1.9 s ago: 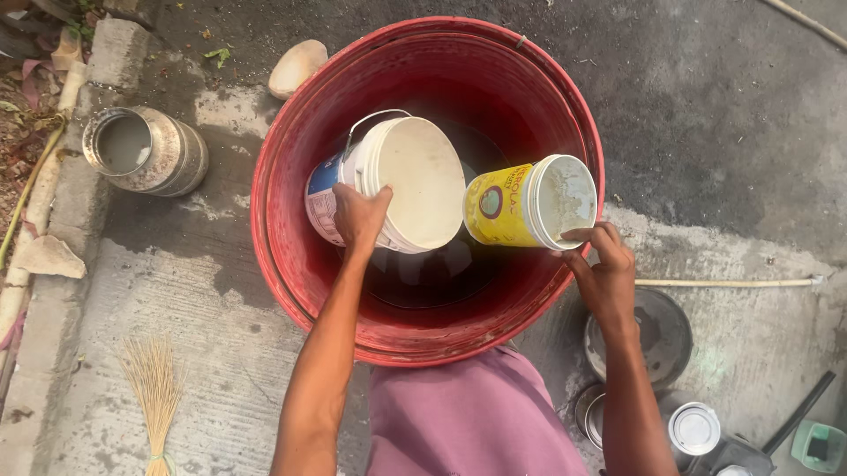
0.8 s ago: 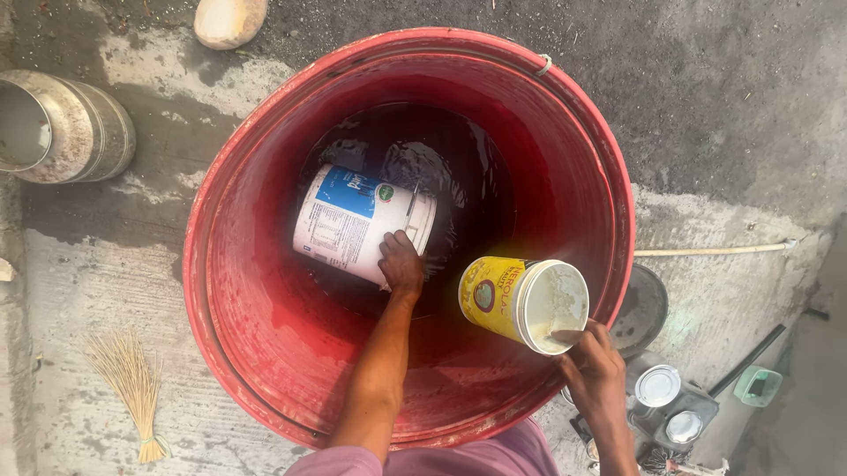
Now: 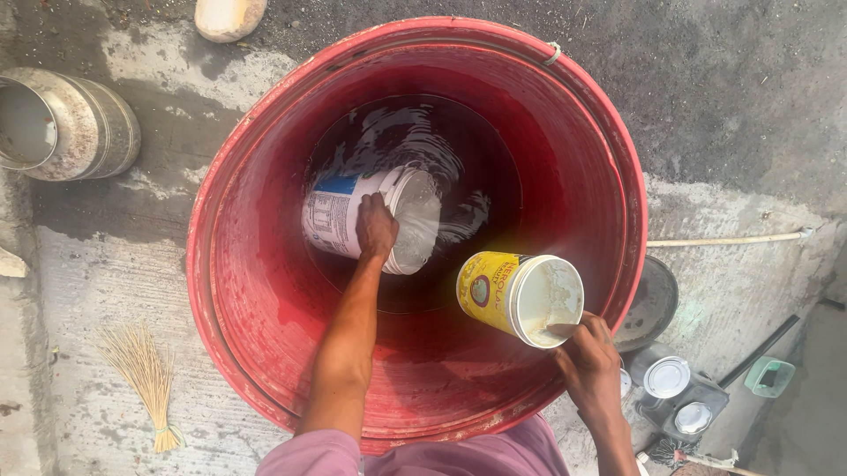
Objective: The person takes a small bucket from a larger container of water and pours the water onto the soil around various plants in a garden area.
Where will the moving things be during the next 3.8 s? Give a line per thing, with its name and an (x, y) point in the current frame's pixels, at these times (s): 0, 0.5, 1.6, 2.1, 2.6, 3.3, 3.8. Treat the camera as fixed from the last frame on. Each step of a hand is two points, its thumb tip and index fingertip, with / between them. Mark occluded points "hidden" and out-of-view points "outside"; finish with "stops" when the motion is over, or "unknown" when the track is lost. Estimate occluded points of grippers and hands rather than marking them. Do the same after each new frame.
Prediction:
white plastic bucket with wire handle: (375, 218) (382, 215) (385, 241) (392, 251) (396, 279) (400, 312) (399, 338)
small yellow paint bucket: (520, 297) (521, 299) (513, 293) (483, 330) (472, 315) (432, 313) (405, 316)
left hand: (387, 210)/(380, 206) (423, 219)/(421, 222) (406, 242)/(409, 251) (417, 258)/(415, 271) (426, 284)/(415, 300) (432, 318)/(421, 331) (438, 334)/(425, 334)
right hand: (552, 353)/(557, 330) (552, 352)/(561, 334) (535, 341)/(549, 324) (502, 372)/(514, 356) (484, 347)/(498, 336) (455, 318)/(446, 307) (437, 322)/(430, 314)

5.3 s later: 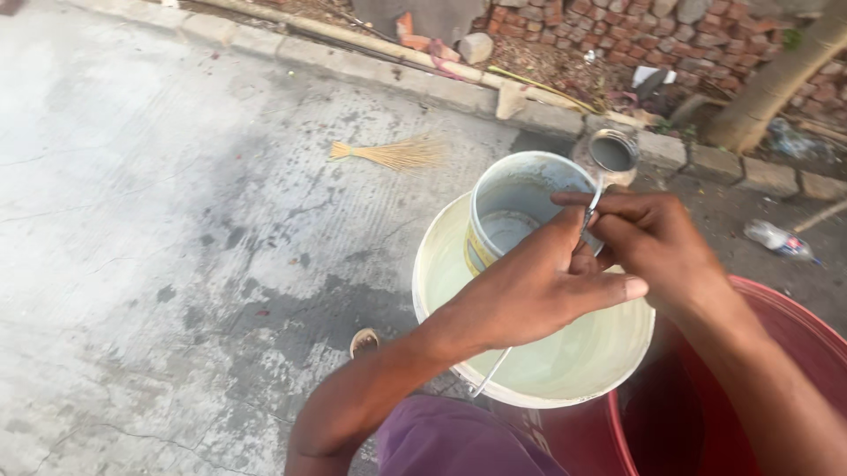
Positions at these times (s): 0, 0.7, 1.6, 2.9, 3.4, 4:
white plastic bucket with wire handle: (533, 299) (145, 200) outside outside outside outside
small yellow paint bucket: (527, 218) (138, 190) outside outside outside outside
left hand: (637, 291)/(592, 235) (171, 171)/(166, 181) outside outside outside outside
right hand: (590, 219)/(557, 204) (169, 176)/(154, 178) outside outside outside outside

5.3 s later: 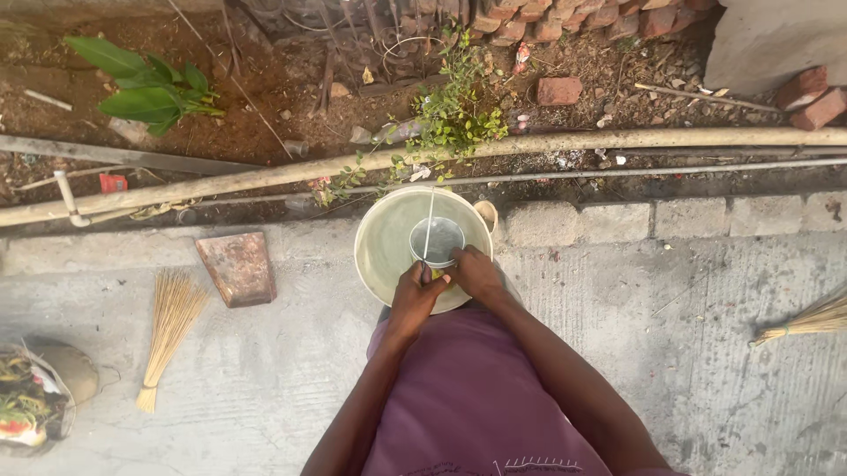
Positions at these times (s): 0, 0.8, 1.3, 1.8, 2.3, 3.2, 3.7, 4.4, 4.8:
white plastic bucket with wire handle: (421, 249) (426, 236) (422, 233) (417, 238) (422, 238) (436, 237) stops
small yellow paint bucket: (437, 246) (465, 227) (536, 183) (553, 168) (550, 175) (549, 175) (550, 173) (541, 171) (537, 168)
left hand: (446, 278)/(427, 286) (445, 263)/(432, 268) (443, 259)/(429, 263) (437, 262)/(425, 266) (440, 254)/(426, 260) (444, 255)/(439, 256) (445, 255)/(440, 255) (451, 255)/(447, 254) (451, 257)/(448, 254)
right hand: (445, 269)/(454, 260) (486, 259)/(489, 246) (549, 222)/(559, 211) (566, 190)/(572, 175) (557, 191)/(564, 174) (549, 189)/(561, 174) (547, 188)/(560, 170) (538, 183)/(549, 166) (532, 178)/(544, 162)

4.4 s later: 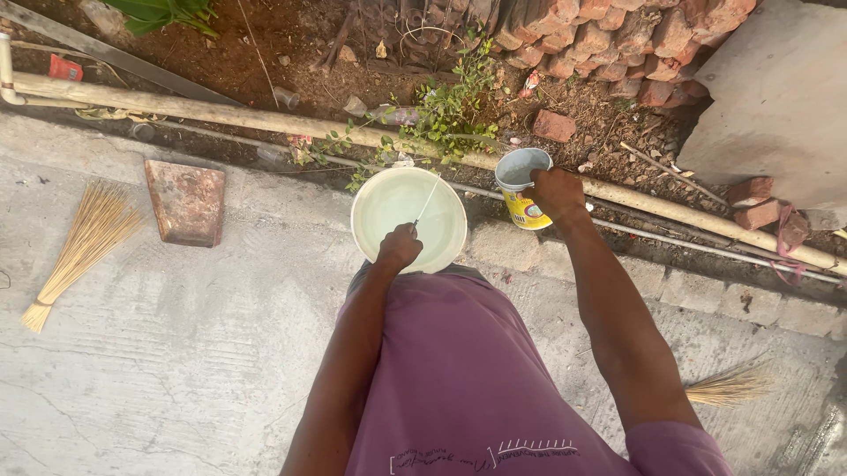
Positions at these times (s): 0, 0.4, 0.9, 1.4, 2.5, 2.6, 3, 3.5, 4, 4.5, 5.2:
small yellow paint bucket: (525, 188) (523, 183) (529, 168) (548, 168) (538, 203) (538, 205) (553, 200) (563, 177) (547, 164) (569, 176) (451, 231)
left hand: (416, 242)/(413, 240) (416, 244)/(413, 241) (413, 243)/(409, 241) (411, 243)/(407, 241) (409, 244)/(405, 242) (409, 244)/(404, 243) (410, 244)/(404, 243) (408, 246)/(403, 244) (406, 245)/(400, 244) (404, 248)/(400, 247) (403, 256)/(397, 255)
right hand: (520, 198)/(534, 185) (516, 191)/(531, 180) (522, 174)/(537, 160) (537, 169)/(557, 159) (524, 204)/(546, 192) (525, 204)/(546, 193) (538, 197)/(563, 187) (544, 177)/(572, 163) (523, 164)/(547, 152) (534, 182)/(543, 175) (467, 264)/(471, 256)

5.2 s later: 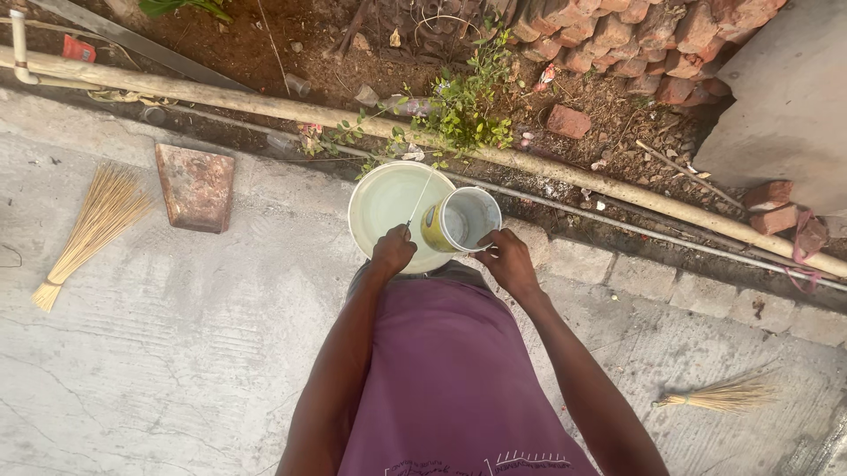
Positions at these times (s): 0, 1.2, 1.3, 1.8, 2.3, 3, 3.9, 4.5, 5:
small yellow paint bucket: (462, 221) (424, 238) (425, 236) (448, 224) (500, 214) (566, 194) (550, 178) (569, 162) (584, 175)
left hand: (412, 245)/(405, 244) (412, 281)/(406, 278) (411, 277)/(406, 274) (419, 251)/(414, 245) (424, 248)/(422, 244) (428, 255)/(420, 249) (423, 252)/(419, 247) stops
right hand: (477, 255)/(481, 247) (427, 228)/(441, 227) (426, 236)/(438, 230) (461, 253)/(464, 243) (510, 244)/(516, 239) (563, 209)/(579, 194) (542, 187)/(559, 173) (556, 167)/(577, 155) (570, 176)/(593, 166)

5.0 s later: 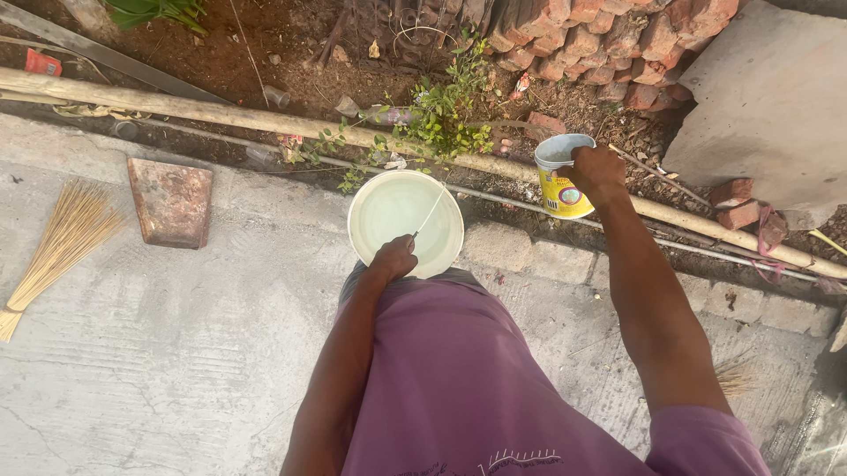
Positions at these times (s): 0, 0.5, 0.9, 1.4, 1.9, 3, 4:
small yellow paint bucket: (566, 176) (553, 194) (536, 187) (532, 165) (546, 157) (551, 161) (504, 151)
right hand: (554, 177)/(575, 167) (541, 195)/(559, 184) (523, 191)/(542, 177) (520, 168)/(540, 152) (528, 162)/(551, 144) (519, 175)/(535, 157) (503, 175)/(522, 163)

